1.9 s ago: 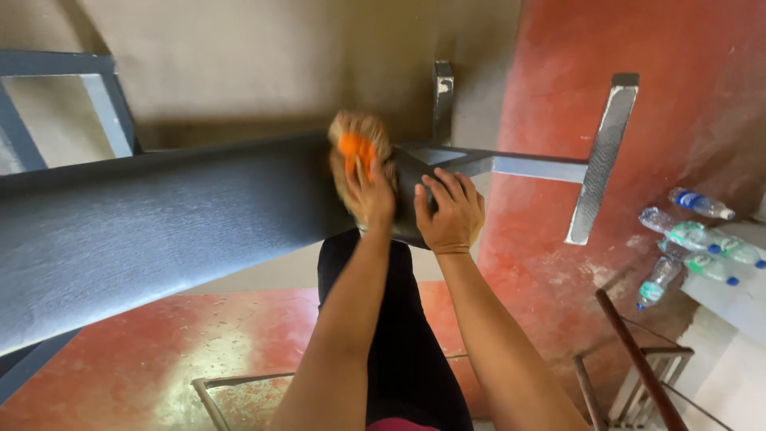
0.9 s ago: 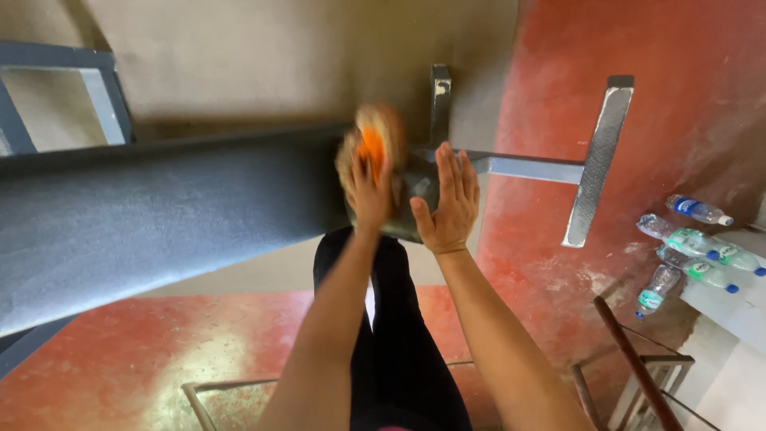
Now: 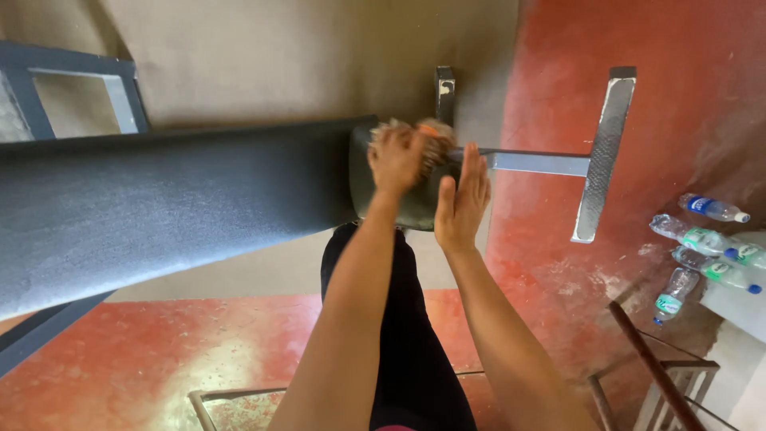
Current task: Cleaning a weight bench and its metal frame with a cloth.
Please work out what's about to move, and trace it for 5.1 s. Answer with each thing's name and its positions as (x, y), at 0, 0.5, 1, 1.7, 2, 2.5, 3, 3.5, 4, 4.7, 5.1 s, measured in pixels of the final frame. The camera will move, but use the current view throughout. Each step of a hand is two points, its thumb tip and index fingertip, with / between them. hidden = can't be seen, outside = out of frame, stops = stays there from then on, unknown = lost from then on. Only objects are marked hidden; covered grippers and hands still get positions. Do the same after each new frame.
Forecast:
orange fringed mop-head cloth: (412, 148) (393, 215) (353, 188) (364, 193) (406, 162) (290, 163) (324, 196) (311, 171) (266, 171) (302, 164) (301, 192)
left hand: (423, 135)/(415, 132) (418, 222)/(407, 216) (371, 183)/(363, 194) (386, 200)/(376, 194) (429, 182)/(412, 165) (304, 178)/(302, 171) (319, 205)/(324, 176) (202, 181)/(210, 151) (201, 174)/(205, 145) (208, 170)/(212, 143) (215, 175)/(218, 147)
right hand: (444, 178)/(467, 148) (432, 172)/(439, 154) (440, 175)/(440, 154) (440, 174)/(446, 149) (443, 181)/(451, 152) (440, 176)/(446, 155) (429, 166)/(443, 150) (289, 149)/(322, 152) (238, 187)/(273, 160) (271, 166)/(305, 151) (270, 205)/(298, 180)

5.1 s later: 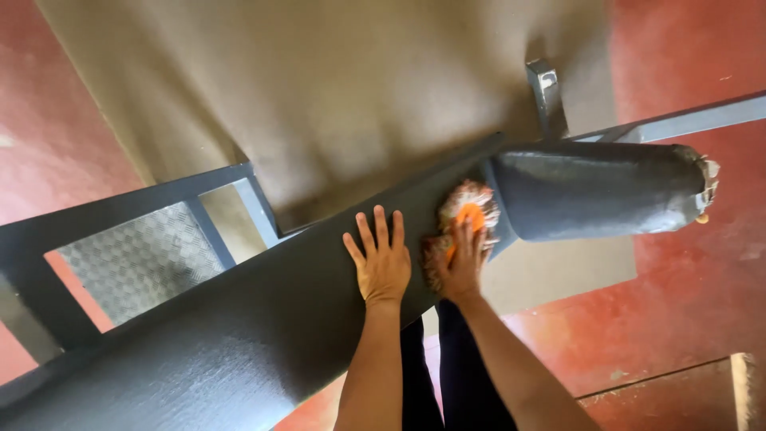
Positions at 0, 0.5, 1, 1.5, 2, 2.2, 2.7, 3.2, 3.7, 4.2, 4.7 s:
orange fringed mop-head cloth: (462, 232) (431, 256) (343, 298) (290, 324) (415, 266) (485, 238) (460, 184) (460, 243) (193, 386) (145, 393) outside
left hand: (397, 241)/(397, 213) (410, 252)/(400, 223) (259, 340)/(251, 315) (131, 392)/(112, 379) (364, 301)/(351, 274) (375, 295)/(362, 266) (374, 292)/(361, 261) (373, 299)/(364, 270) outside/(208, 427) (206, 381)/(131, 403) outside
right hand: (434, 254)/(455, 221) (402, 299)/(410, 256) (342, 354)/(316, 318) (285, 378)/(263, 336) (402, 297)/(405, 259) (465, 242)/(487, 226) (435, 193)/(456, 166) (436, 252)/(442, 238) (218, 401)/(179, 394) (174, 399)/(151, 375) outside/(100, 407)

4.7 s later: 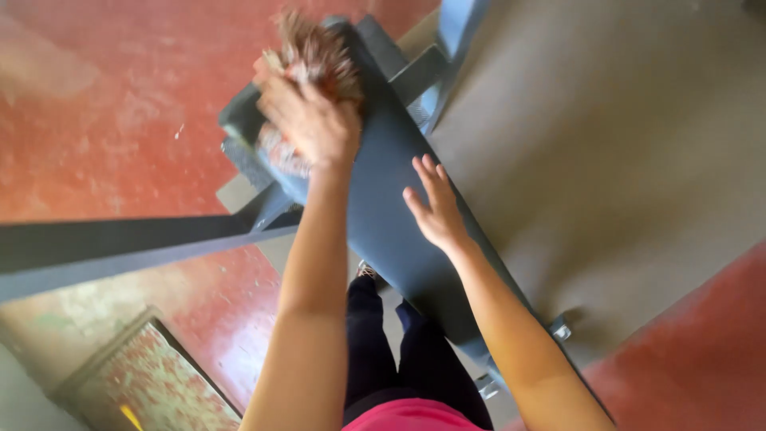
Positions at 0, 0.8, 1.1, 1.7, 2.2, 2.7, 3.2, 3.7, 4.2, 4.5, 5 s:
orange fringed mop-head cloth: (308, 93) (343, 104) (380, 228) (255, 358) outside outside outside (4, 90) outside outside outside
left hand: (345, 103)/(283, 69) (393, 129)/(359, 103) (397, 246)/(397, 234) (192, 389)/(228, 354) outside outside outside outside outside outside outside
right hand: (407, 192)/(414, 163) (422, 158)/(429, 135) (406, 241)/(417, 219) (325, 336)/(333, 310) (132, 393)/(147, 354) (143, 292)/(148, 287) (84, 190)/(63, 174) outside outside outside outside

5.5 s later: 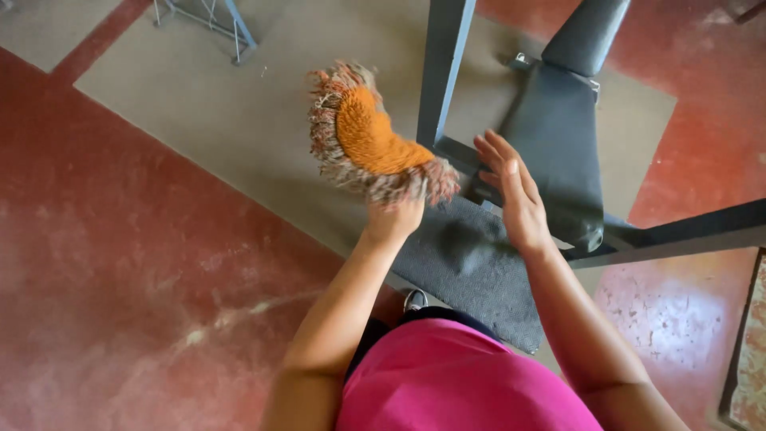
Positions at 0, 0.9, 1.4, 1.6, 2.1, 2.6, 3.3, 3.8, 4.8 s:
orange fringed mop-head cloth: (373, 141) outside (424, 59) outside (420, 85) (408, 152) (507, 166) (567, 201) (647, 212)
left hand: (424, 176)/(424, 162) outside (458, 79)/(446, 35) (475, 16)/outside (446, 103)/(432, 67) (418, 140)/(418, 141) (520, 194)/(525, 168) (574, 223)/(606, 221) (653, 215)/(653, 217)
right hand: (510, 161)/(490, 135) (482, 88)/(479, 75) (438, 96)/(455, 78) (431, 66)/(459, 38) (439, 123)/(453, 112) (461, 166)/(468, 158) (574, 223)/(587, 212) (589, 251)/(617, 244) (679, 206)/(714, 189)

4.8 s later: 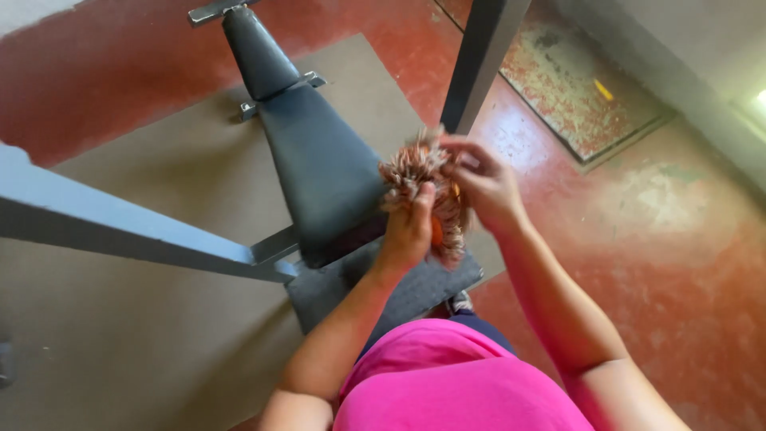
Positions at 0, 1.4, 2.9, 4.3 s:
orange fringed mop-head cloth: (429, 192) (475, 248) (349, 305) (428, 226)
left hand: (433, 191)/(435, 182) (472, 235)/(463, 214) (375, 290)/(343, 295) (456, 233)/(439, 221)
right hand: (437, 174)/(439, 145) (470, 210)/(473, 221) (376, 306)/(368, 285) (472, 260)/(471, 249)

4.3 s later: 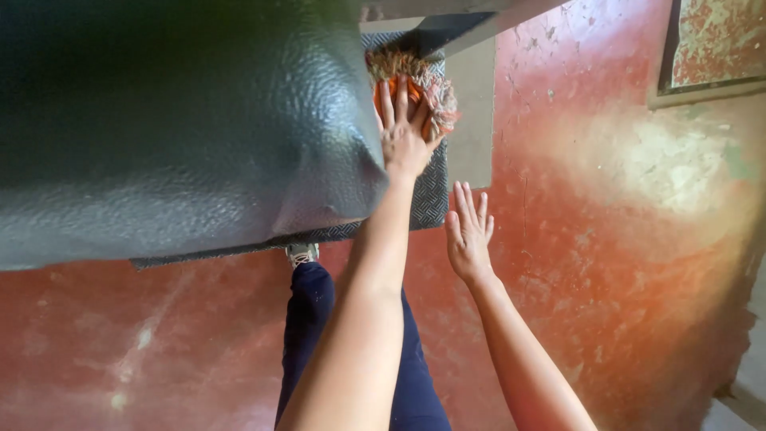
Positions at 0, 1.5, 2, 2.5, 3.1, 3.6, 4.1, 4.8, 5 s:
orange fringed mop-head cloth: (409, 98) hidden (269, 219) (101, 177) (91, 151) (139, 154) (178, 112) (407, 171) (421, 116)
left hand: (448, 136)/(433, 98) (360, 216)/(344, 190) (296, 203)/(273, 182) (142, 180)/(115, 165) (116, 153)/(106, 136) (166, 162)/(150, 138) (223, 133)/(218, 108) (401, 207)/(408, 180) (447, 169)/(440, 113)
right hand: (449, 212)/(457, 186) (392, 229)/(393, 200) (311, 238)/(313, 202) (205, 239)/(198, 198) (234, 234)/(189, 195) (237, 222)/(211, 178) (288, 258)/(250, 210) (421, 237)/(422, 182) (456, 180)/(453, 128)

